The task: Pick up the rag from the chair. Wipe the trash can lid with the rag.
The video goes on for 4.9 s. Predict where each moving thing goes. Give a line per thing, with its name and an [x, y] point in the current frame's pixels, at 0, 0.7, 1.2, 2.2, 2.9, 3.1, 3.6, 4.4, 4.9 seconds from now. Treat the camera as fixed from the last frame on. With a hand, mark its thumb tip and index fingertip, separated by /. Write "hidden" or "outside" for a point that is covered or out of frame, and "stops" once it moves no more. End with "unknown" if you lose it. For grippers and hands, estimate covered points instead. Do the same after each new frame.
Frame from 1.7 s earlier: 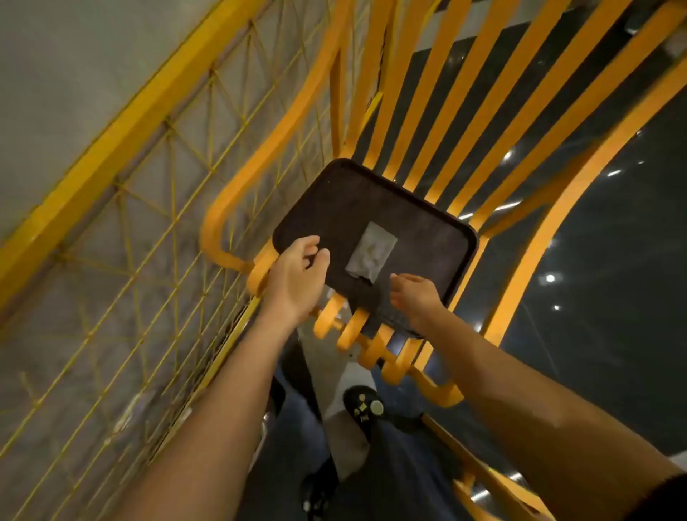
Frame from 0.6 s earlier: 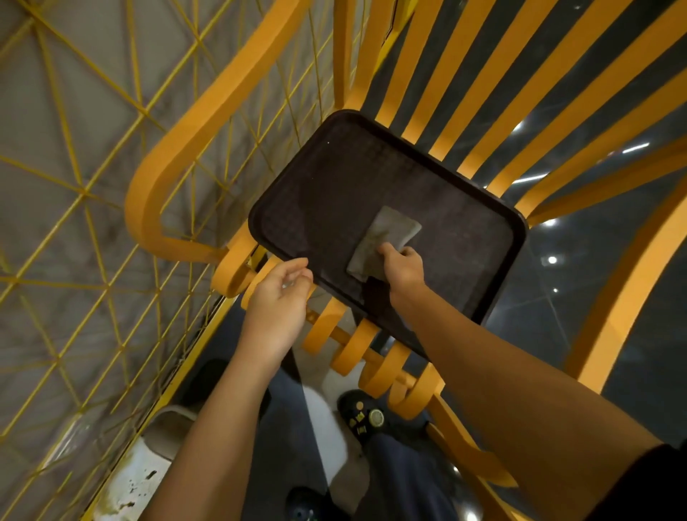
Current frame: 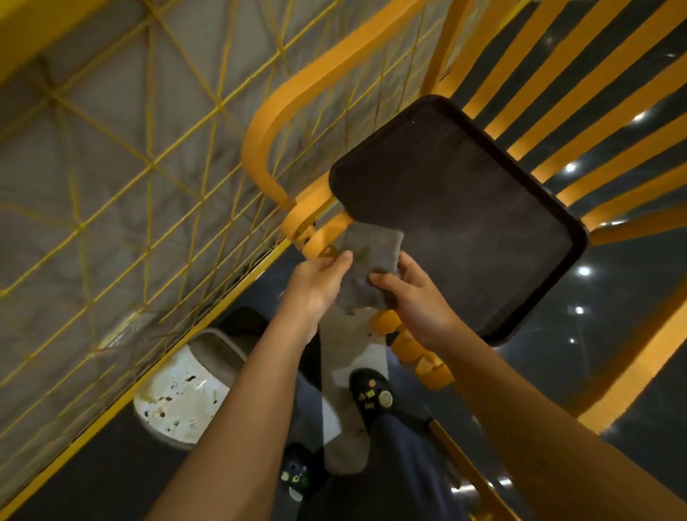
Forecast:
grey rag: [368, 264] [208, 383] [200, 485] outside outside [153, 485] [164, 416] [135, 422] [145, 395]
small trash can with white lid: [191, 389] [191, 389] [191, 389] [191, 389] [191, 389] [205, 390] [214, 380] [208, 386] [206, 389]
left hand: [349, 249]/[358, 263] [203, 386]/[173, 381] outside/[201, 470] outside outside [143, 483]/[144, 477] [164, 417]/[150, 411] [137, 427]/[127, 425] [146, 402]/[134, 397]
right hand: [369, 273]/[364, 251] [211, 402]/[203, 360] [200, 494]/[208, 468] outside [203, 459]/[198, 427] [200, 445]/[185, 406] [197, 410]/[174, 376] stops

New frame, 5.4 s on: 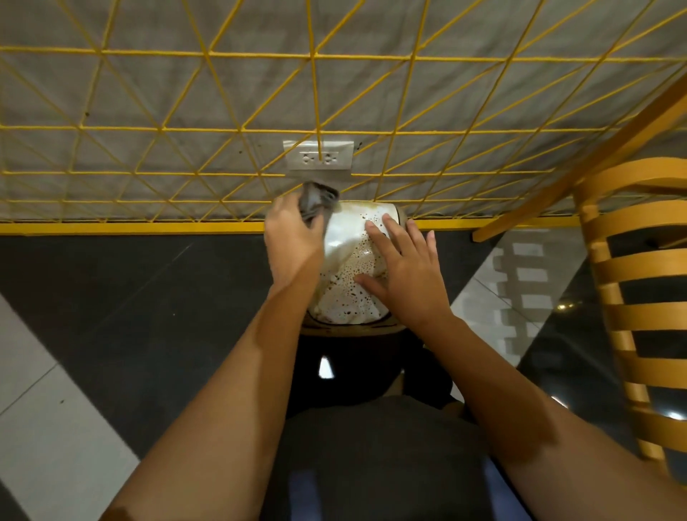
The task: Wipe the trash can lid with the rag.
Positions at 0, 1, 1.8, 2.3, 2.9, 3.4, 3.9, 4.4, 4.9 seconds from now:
grey rag: [317, 202] [332, 225] [379, 222] [374, 212] [369, 216] [397, 226] [402, 231] [378, 232] [396, 225]
left hand: [320, 207]/[306, 194] [328, 220]/[337, 211] [341, 259]/[326, 210] [339, 257]/[326, 210] [339, 257]/[324, 210] [339, 258]/[325, 209] [339, 257]/[325, 210] [341, 259]/[327, 212] [345, 238]/[320, 197]
right hand: [355, 272]/[371, 218] [372, 216]/[354, 219] [373, 227]/[383, 192] [370, 216]/[378, 185] [364, 230]/[374, 197] [388, 233]/[411, 205] [393, 238]/[419, 214] [369, 253]/[382, 217] [401, 217]/[408, 216]

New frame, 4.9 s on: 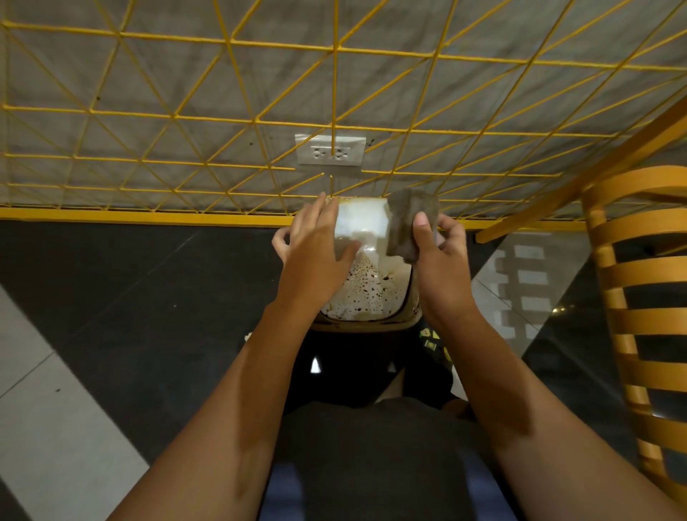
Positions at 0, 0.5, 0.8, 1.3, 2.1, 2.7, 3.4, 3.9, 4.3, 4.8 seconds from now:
grey rag: [411, 222] [329, 227] [315, 217] [336, 213] [331, 219] [332, 232] [362, 252] [371, 277] [379, 276] [383, 279]
left hand: [359, 234]/[336, 192] [331, 210]/[321, 196] [331, 217]/[315, 194] [348, 222]/[333, 199] [339, 229]/[330, 201] [345, 253]/[340, 223] [363, 277]/[363, 249] [363, 300]/[373, 278] [391, 303]/[399, 285] [390, 298]/[399, 281]
right hand: [417, 215]/[423, 214] [368, 213]/[339, 226] [390, 237]/[395, 208] [385, 250]/[390, 213] [385, 250]/[391, 212] [387, 250]/[391, 212] [386, 249]/[390, 210] [396, 233]/[389, 211] stops

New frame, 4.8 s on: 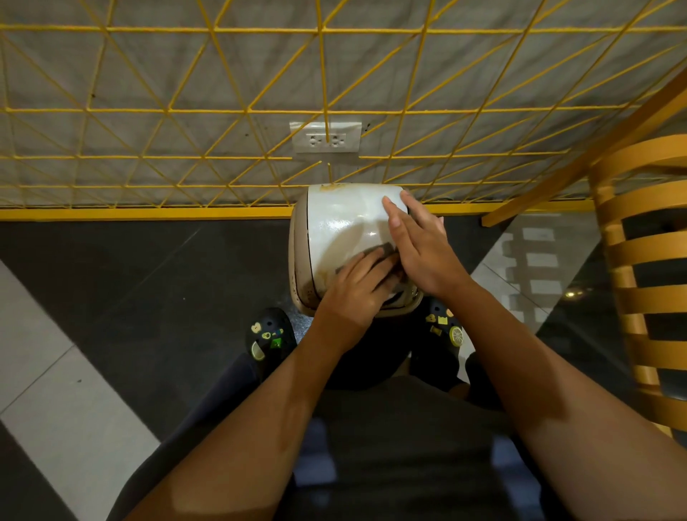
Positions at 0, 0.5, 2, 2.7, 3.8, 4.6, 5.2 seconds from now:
grey rag: [380, 264] [376, 265] [336, 290] [324, 273] [339, 287] [365, 269] [400, 226]
left hand: [388, 284]/[396, 266] [363, 278]/[382, 264] [320, 231]/[319, 190] [320, 231]/[319, 190] [321, 232]/[319, 189] [322, 225]/[318, 187] [372, 258]/[366, 192]
right hand: [394, 215]/[383, 196] [392, 217]/[383, 195] [342, 302]/[335, 282] [331, 277]/[328, 258] [343, 292]/[343, 282] [374, 271]/[376, 255] [410, 229]/[420, 200]

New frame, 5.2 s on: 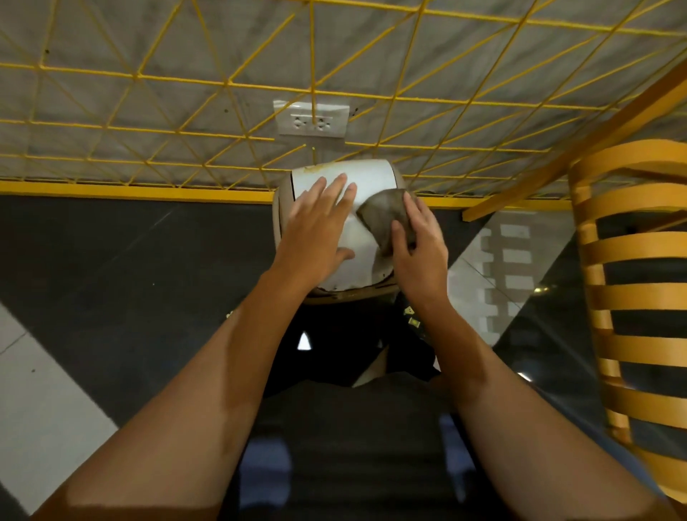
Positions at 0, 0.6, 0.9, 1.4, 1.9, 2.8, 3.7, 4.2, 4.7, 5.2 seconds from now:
grey rag: [386, 216] [390, 177] [381, 189] [397, 238] [401, 214] [413, 264] [392, 277] [396, 271] [383, 267] [379, 254]
right hand: [396, 220]/[407, 190] [391, 179]/[406, 155] [378, 199]/[390, 166] [392, 252]/[421, 222] [399, 226]/[421, 196] [412, 277]/[430, 251] [390, 274]/[401, 269] [401, 263]/[401, 271] [396, 261]/[391, 271] [392, 248]/[388, 252]

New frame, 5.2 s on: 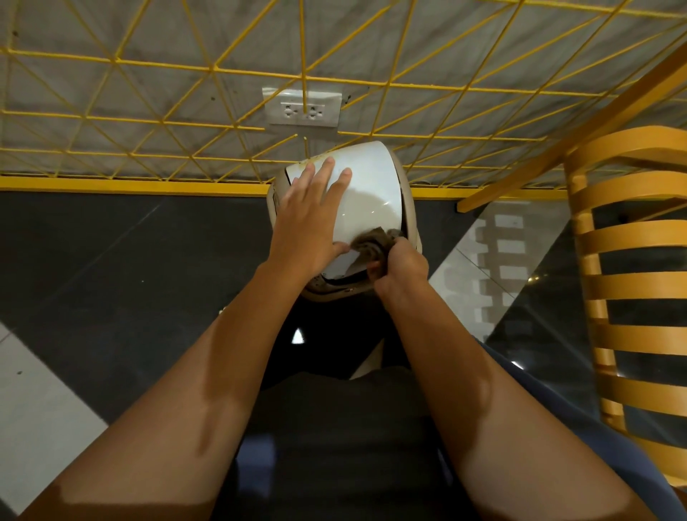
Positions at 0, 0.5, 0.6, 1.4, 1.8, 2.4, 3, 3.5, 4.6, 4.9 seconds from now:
grey rag: [375, 247] [378, 245] [379, 237] [390, 276] [370, 252] [358, 283] [356, 297] [381, 278] [335, 280] [332, 278]
right hand: [388, 240]/[384, 244] [381, 243]/[383, 247] [385, 237]/[390, 239] [393, 270]/[391, 268] [365, 264]/[377, 239] [362, 304]/[371, 266] [360, 317]/[365, 274] [386, 290]/[392, 260] [334, 278]/[331, 263] [332, 275]/[330, 260]

